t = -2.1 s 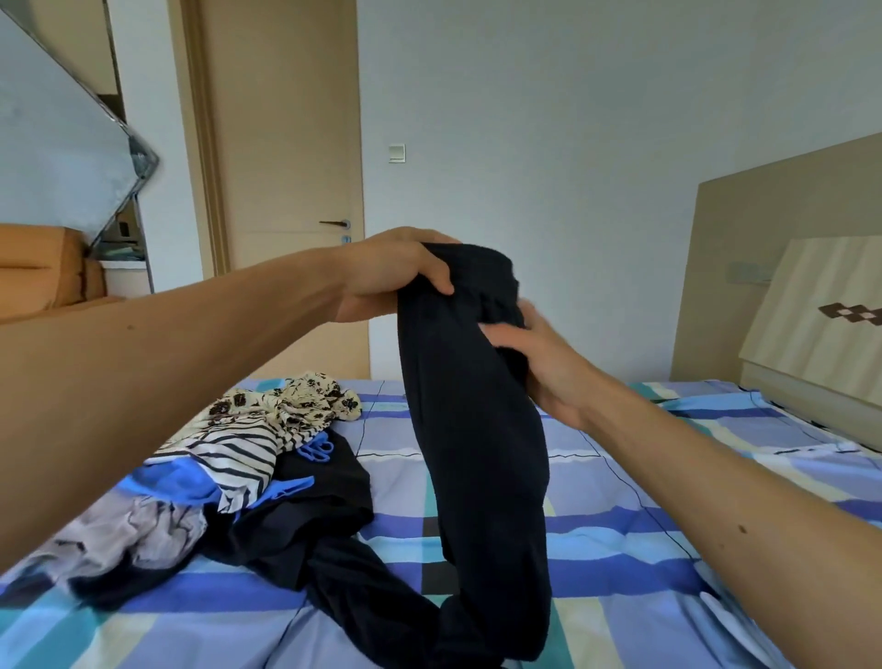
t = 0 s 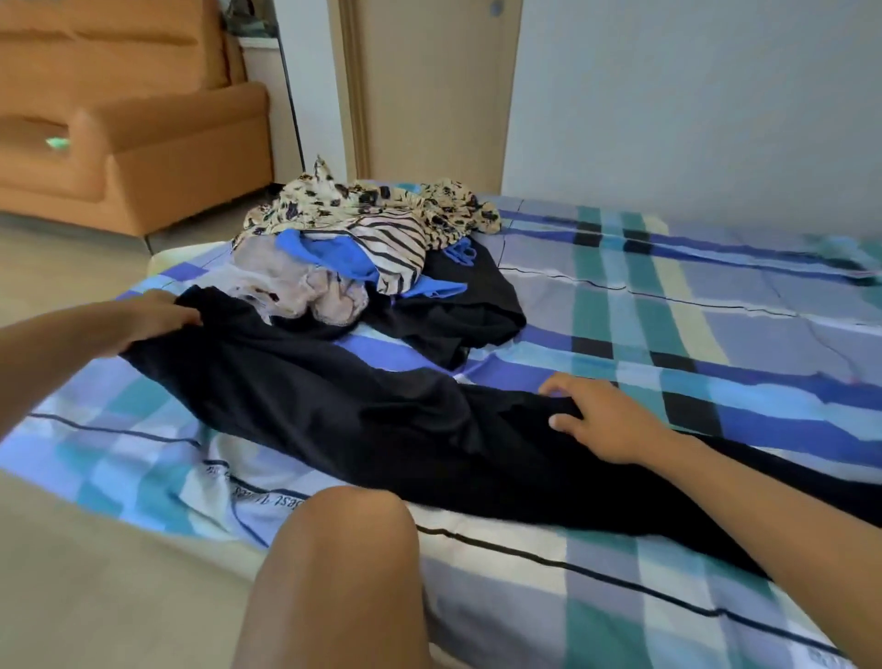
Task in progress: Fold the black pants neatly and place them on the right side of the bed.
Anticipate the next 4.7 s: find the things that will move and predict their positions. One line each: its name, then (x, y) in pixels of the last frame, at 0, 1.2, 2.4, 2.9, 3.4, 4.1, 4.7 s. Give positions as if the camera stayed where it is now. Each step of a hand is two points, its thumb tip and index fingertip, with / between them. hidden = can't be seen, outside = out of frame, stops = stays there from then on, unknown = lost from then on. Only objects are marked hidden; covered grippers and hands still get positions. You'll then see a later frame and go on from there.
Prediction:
black pants: (469, 448) (555, 387) (549, 441) (561, 387) (455, 353) (526, 417) (562, 395)
left hand: (194, 324)/(186, 332) (492, 285)/(469, 293) (482, 379)/(494, 385) (511, 313)/(501, 334) (461, 195)/(457, 187) (547, 411)/(530, 417) (556, 394)/(538, 400)
right hand: (549, 420)/(542, 397) (853, 380)/(819, 369) outside/(849, 452) outside (723, 272)/(749, 237) outside outside

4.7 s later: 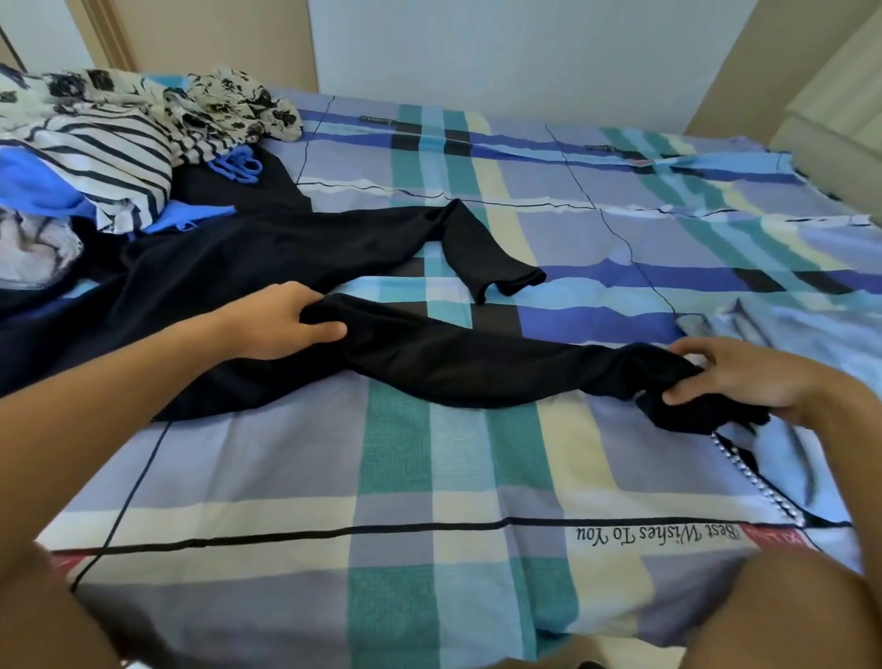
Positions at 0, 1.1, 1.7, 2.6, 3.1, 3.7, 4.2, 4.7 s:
black pants: (351, 331) (332, 328) (328, 322) (349, 371) (349, 373) (322, 385) (314, 399) (321, 363)
left hand: (345, 330)/(327, 342) (310, 281)/(296, 298) (427, 368)/(434, 361) (476, 461)/(482, 450) (470, 460)/(490, 453) (512, 461)/(521, 448) (287, 370)/(269, 377) (278, 279)/(247, 237)
right hand: (667, 407)/(658, 376) (773, 326)/(779, 303) (688, 340)/(682, 329) (832, 374)/(826, 410) (767, 433)/(722, 399) unknown

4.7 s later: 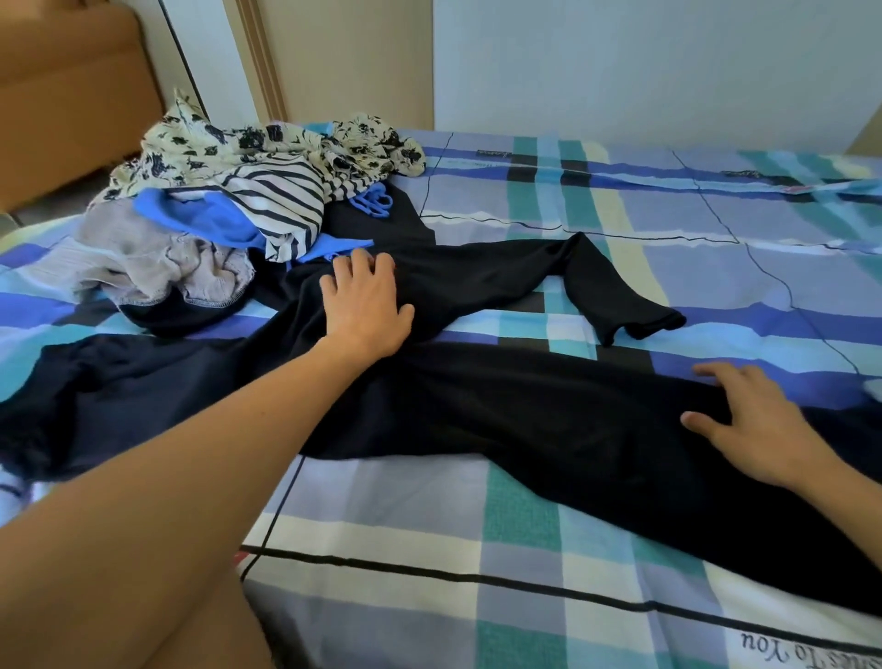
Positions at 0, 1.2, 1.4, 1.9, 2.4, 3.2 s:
black pants: (441, 393) (489, 404) (504, 408) (532, 375) (532, 421) (556, 468)
left hand: (409, 310)/(386, 270) (496, 355)/(439, 372) (525, 356)/(491, 369) (624, 486)/(577, 427) (636, 571)/(650, 563) (556, 464)/(547, 428)
right hand: (682, 424)/(696, 379) (671, 406)/(687, 363) (667, 401)/(686, 356) (677, 373)/(692, 327) (674, 360)/(708, 313) (836, 424)/(857, 396)

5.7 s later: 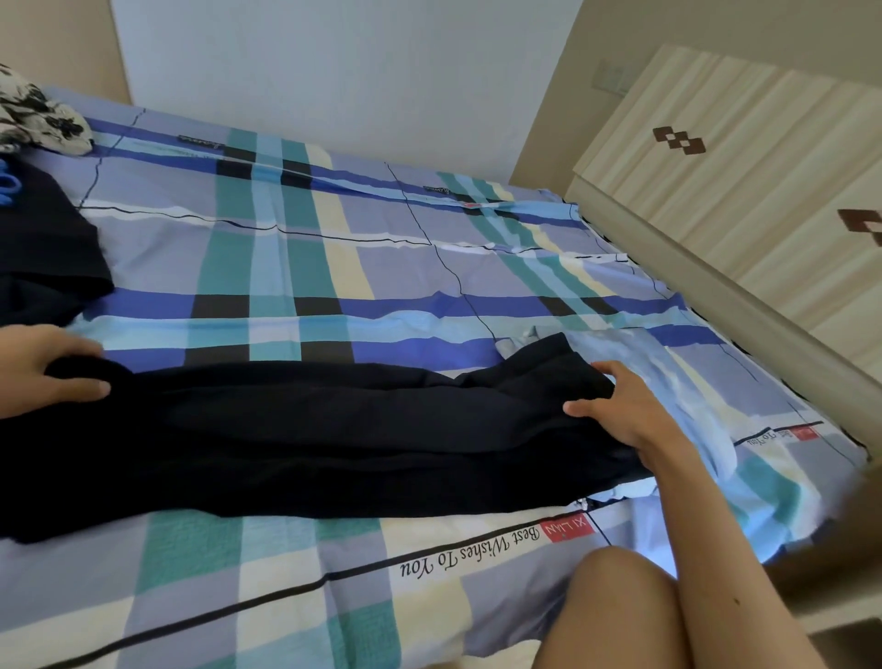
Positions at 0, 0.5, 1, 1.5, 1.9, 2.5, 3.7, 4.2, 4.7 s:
black pants: (207, 439) (204, 438) (209, 438) (236, 450) (207, 453) (114, 472) (234, 464) (240, 419) (251, 401)
right hand: (564, 401)/(586, 365) (583, 376)/(552, 354) (565, 398)/(595, 392) (629, 370)/(669, 338) (268, 516)/(276, 471) (287, 433)/(304, 460) (411, 480)/(384, 467) (572, 411)/(547, 397) (705, 337)/(690, 327)

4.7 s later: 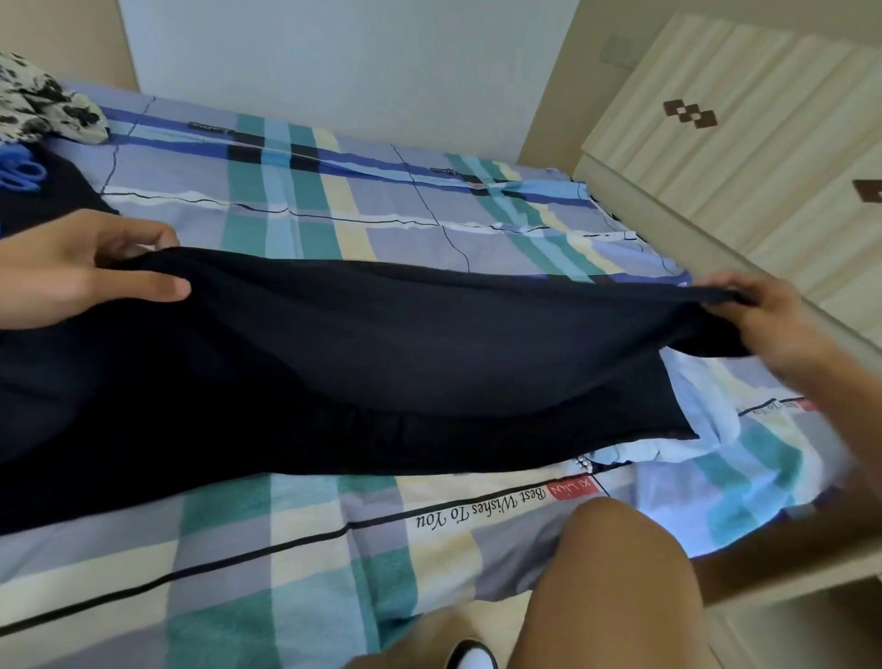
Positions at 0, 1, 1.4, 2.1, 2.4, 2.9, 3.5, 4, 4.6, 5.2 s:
black pants: (276, 366) (298, 405) (299, 405) (328, 408) (296, 398) (276, 420) (244, 424) (246, 405) (207, 423) (212, 428)
left hand: (193, 280)/(171, 284) (198, 419)/(213, 369) (229, 403)/(235, 358) (327, 415)/(339, 345) (444, 406)/(441, 429) (299, 340)/(294, 376) (224, 362)/(206, 331) (356, 441)/(351, 385) (91, 438)/(64, 367) outside
right hand: (708, 304)/(693, 294) (646, 343)/(637, 348) (623, 355)/(627, 365) (646, 336)/(659, 342) (610, 250)/(611, 253) (401, 318)/(409, 319) (446, 384)/(453, 391) (524, 367)/(550, 342) (253, 399)/(314, 354) (306, 354)/(302, 327)

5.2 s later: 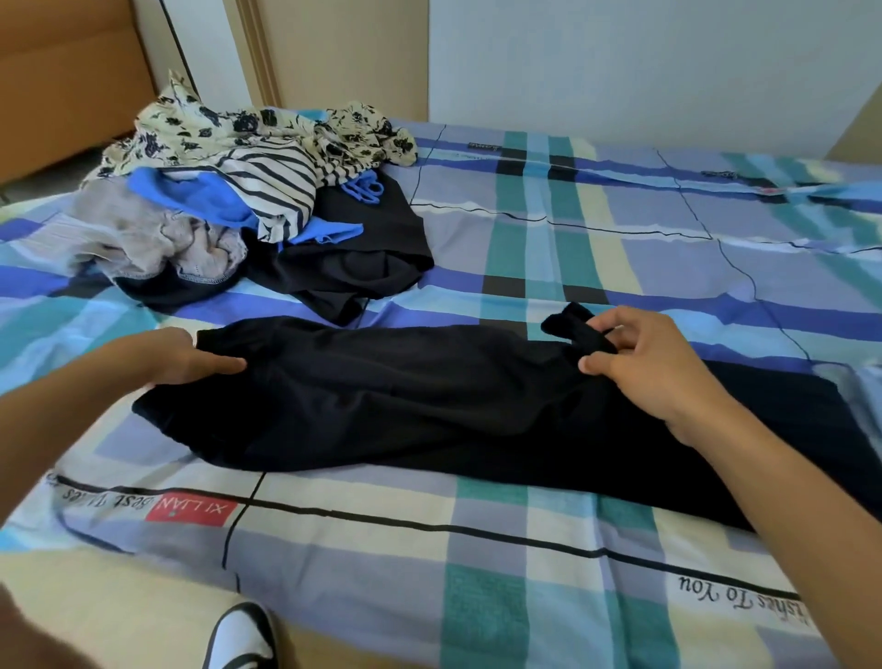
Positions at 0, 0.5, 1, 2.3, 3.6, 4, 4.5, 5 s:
black pants: (482, 411) (494, 408) (624, 400) (663, 415) (674, 425) (644, 433) (656, 433) (598, 409)
left hand: (249, 362)/(196, 367) (261, 313)/(249, 307) (730, 208)/(702, 260) (537, 285)/(535, 310) (534, 302)/(534, 312) (606, 464)/(590, 360) (649, 476)/(669, 419) (647, 273)/(647, 323)
right hand: (576, 363)/(578, 337) (518, 405)/(532, 361) (719, 278)/(673, 272) (547, 462)/(559, 476) (546, 413)/(554, 422) (717, 403)/(745, 369) (753, 442)/(790, 445) (640, 381)/(670, 286)

